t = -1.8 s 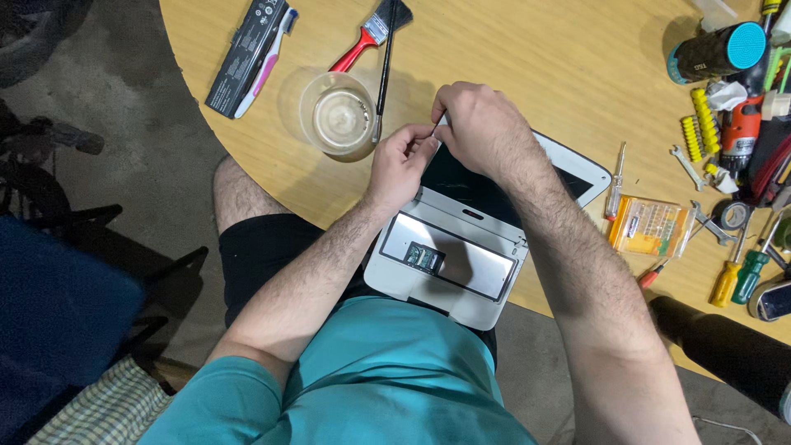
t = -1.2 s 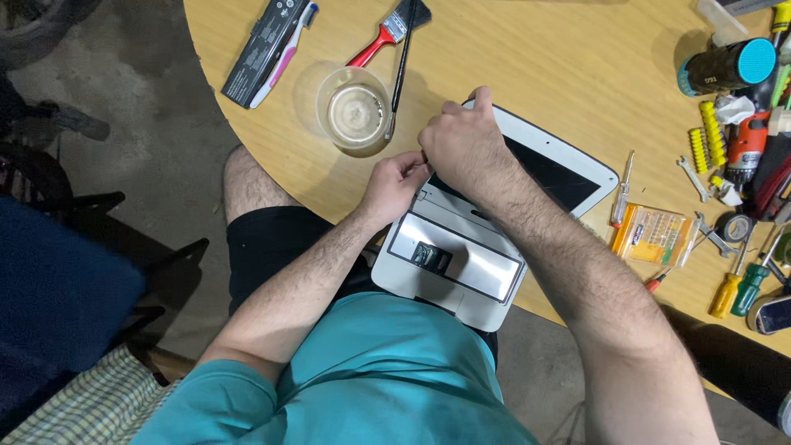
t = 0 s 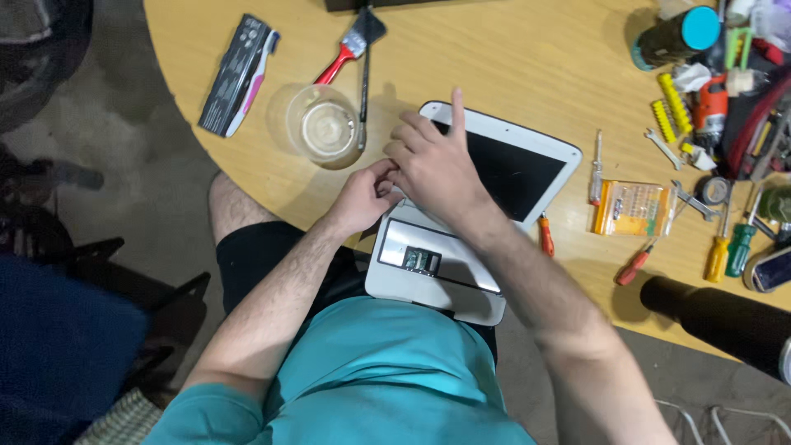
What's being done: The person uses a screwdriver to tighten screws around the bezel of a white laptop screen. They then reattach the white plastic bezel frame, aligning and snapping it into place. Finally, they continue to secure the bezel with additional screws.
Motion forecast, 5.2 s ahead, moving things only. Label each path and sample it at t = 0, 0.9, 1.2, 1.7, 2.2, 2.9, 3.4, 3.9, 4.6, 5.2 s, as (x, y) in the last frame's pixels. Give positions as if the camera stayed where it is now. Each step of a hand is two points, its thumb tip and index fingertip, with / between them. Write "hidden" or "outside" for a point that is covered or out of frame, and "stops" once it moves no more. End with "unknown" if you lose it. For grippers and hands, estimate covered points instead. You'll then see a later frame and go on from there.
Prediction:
small white laptop: (463, 216) (472, 213) (477, 213) (475, 214) (475, 211) (486, 216) (505, 217) (474, 220) (437, 211) (463, 210)
left hand: (398, 197)/(402, 173) (462, 110)/(463, 102) (458, 103)/(465, 99) (517, 117)/(516, 124) (521, 123)/(518, 131) (510, 159)/(513, 153) (503, 201)/(506, 180) (466, 195)/(433, 178) (430, 186)/(433, 177) (435, 187)/(435, 170)
right hand: (390, 173)/(391, 152) (564, 142)/(576, 141) (571, 148)/(576, 139) (540, 136)/(539, 128) (533, 130)/(531, 123) (530, 175)/(532, 163) (523, 204)/(526, 199) (540, 215)/(565, 219) (445, 183)/(445, 178) (488, 189)/(497, 182)

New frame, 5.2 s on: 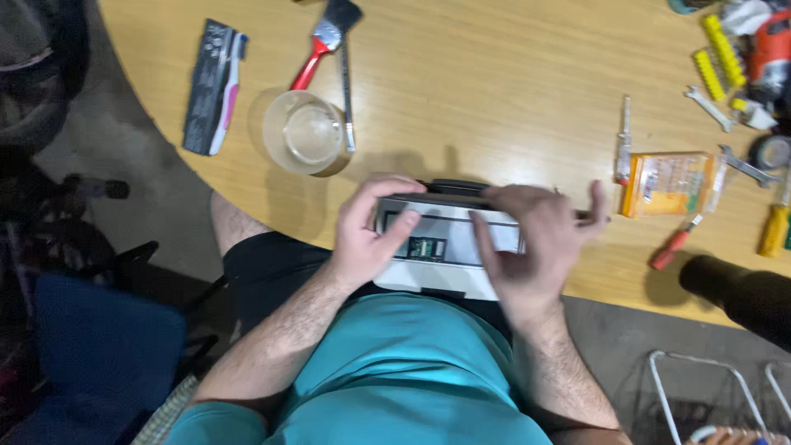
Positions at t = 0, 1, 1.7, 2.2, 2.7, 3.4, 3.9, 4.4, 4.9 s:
small white laptop: (447, 232) (496, 236) (462, 233) (458, 232) (461, 233) (463, 233) (464, 229) (464, 212) (465, 198)
left hand: (414, 208)/(414, 188) (458, 197)/(456, 191) (388, 185)/(395, 179) (385, 191)/(391, 177) (383, 192)/(391, 181) (386, 187)/(389, 177) (390, 186)/(384, 179) (372, 170)/(379, 163) (388, 149)/(392, 145)
right hand: (475, 205)/(484, 197) (571, 209)/(585, 203) (570, 207)/(565, 198) (544, 209)/(550, 198) (549, 211)/(551, 198) (562, 209)/(570, 202) (564, 204)/(573, 198) (561, 199)/(546, 193) (548, 179)/(546, 175)

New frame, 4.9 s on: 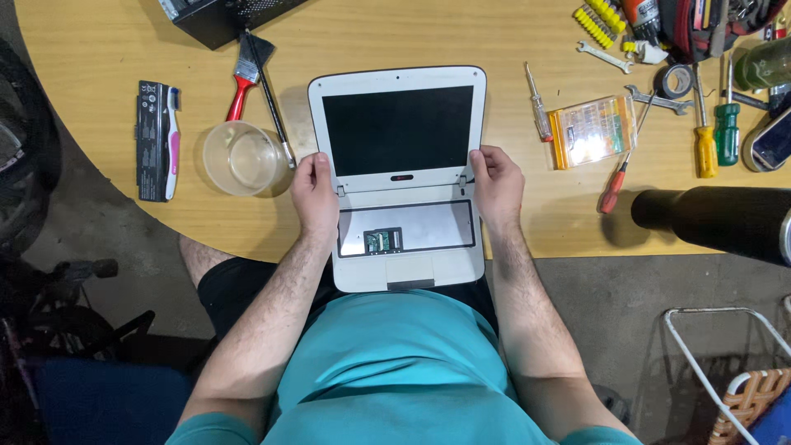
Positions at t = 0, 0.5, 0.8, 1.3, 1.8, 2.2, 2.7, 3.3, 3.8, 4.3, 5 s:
small white laptop: (402, 185) (393, 206) (389, 232) stops
clear plastic cup: (242, 157) (242, 157) (242, 157) (242, 157) (250, 194) (264, 219) (273, 214) (282, 208) (294, 202) stops
orange and red bit screwdriver: hidden (497, 180) (497, 180) (497, 180) (481, 185) (329, 201) (310, 196) (411, 213) (443, 219) (510, 208) (503, 206)
left hand: (322, 158)/(326, 154) (315, 163)/(321, 161) (311, 192)/(318, 189) (277, 204)/(240, 207) (271, 221)/(253, 230) (292, 257)/(240, 236) (263, 211)/(257, 207) (267, 202)/(265, 198) (279, 196)/(285, 191) (291, 188)/(294, 188) (279, 193)/(280, 185)
right hand: (473, 152)/(471, 149) (466, 173)/(462, 171) (459, 200)/(456, 198) (506, 192)/(516, 183) (485, 188)/(488, 178) (341, 193)/(335, 188) (314, 195)/(310, 183) (414, 209)/(416, 201) (446, 213)/(450, 208) (522, 195)/(520, 202) (511, 192)/(509, 197)

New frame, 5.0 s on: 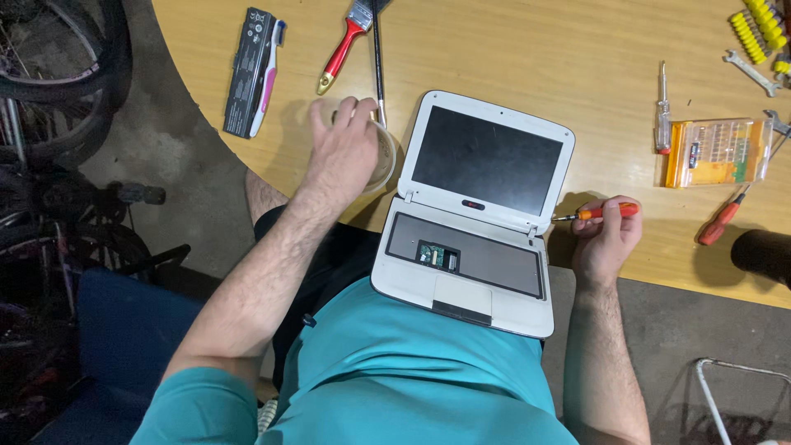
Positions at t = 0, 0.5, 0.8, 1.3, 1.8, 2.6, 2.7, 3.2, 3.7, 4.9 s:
left hand: (367, 151)/(368, 143) (432, 67)/(449, 52) (439, 71)/(447, 62) (359, 128)/(355, 114) (373, 162)/(372, 141) (378, 165)/(383, 149) (375, 161)/(380, 151) (376, 154)/(380, 152) (405, 118)/(411, 114) (374, 128)/(373, 130)

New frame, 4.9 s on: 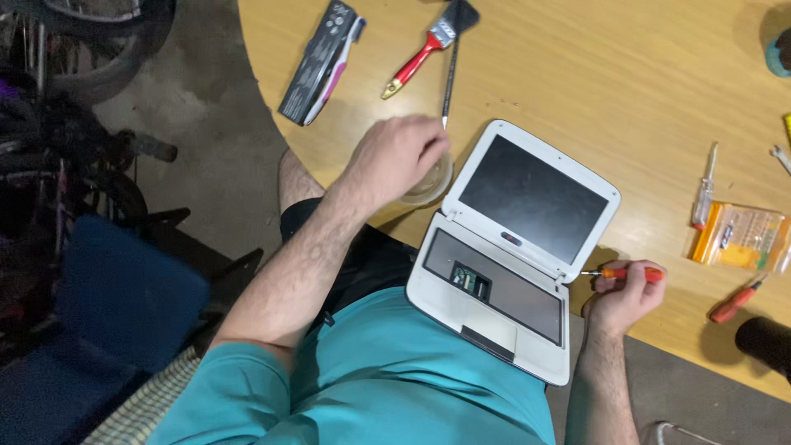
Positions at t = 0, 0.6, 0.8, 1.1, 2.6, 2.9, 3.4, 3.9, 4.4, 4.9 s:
clear plastic cup: (423, 176) (423, 176) (423, 176) (423, 176) (423, 176) (423, 176) (423, 176) (423, 176) (424, 165) (390, 133)
orange and red bit screwdriver: (624, 273) (623, 270) (623, 269) (623, 271) (570, 380) (571, 378) (566, 377) (583, 366) (595, 149) (571, 102)
left hand: (448, 145)/(444, 146) (426, 193)/(433, 171) (426, 184)/(430, 173) (427, 187)/(440, 177) (483, 346)/(481, 320) (486, 344)/(483, 319) (484, 340)/(479, 317) (455, 251)/(459, 258) (445, 195)/(441, 161) (409, 169)/(398, 111)
right hand: (636, 266)/(632, 270) (634, 262)/(629, 266) (635, 262)/(629, 266) (636, 263)/(633, 269) (547, 375)/(582, 375) (546, 373)/(580, 373) (541, 371)/(578, 373) (561, 359)/(594, 360) (588, 141)/(607, 140) (565, 94)/(579, 95)

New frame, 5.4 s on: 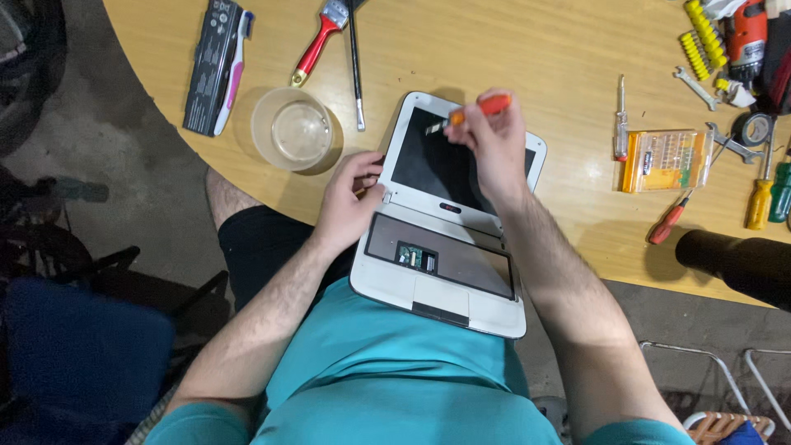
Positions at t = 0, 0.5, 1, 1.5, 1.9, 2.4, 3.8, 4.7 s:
orange and red bit screwdriver: (471, 114) (430, 165) (429, 167) (431, 164) (429, 165) (428, 165) (393, 207) (379, 218)
left hand: (380, 189)/(376, 155) (380, 202)/(380, 151) (387, 203)/(391, 149) (385, 193)/(392, 150) (393, 198)/(394, 152) (386, 190)/(392, 150) (388, 208)/(385, 166) (381, 216)/(370, 167)
right hand: (471, 106)/(481, 98) (417, 174)/(428, 154) (417, 175)/(427, 155) (418, 173)/(427, 154) (416, 175)/(426, 156) (416, 174)/(424, 156) (400, 201)/(409, 202) (390, 212)/(411, 216)

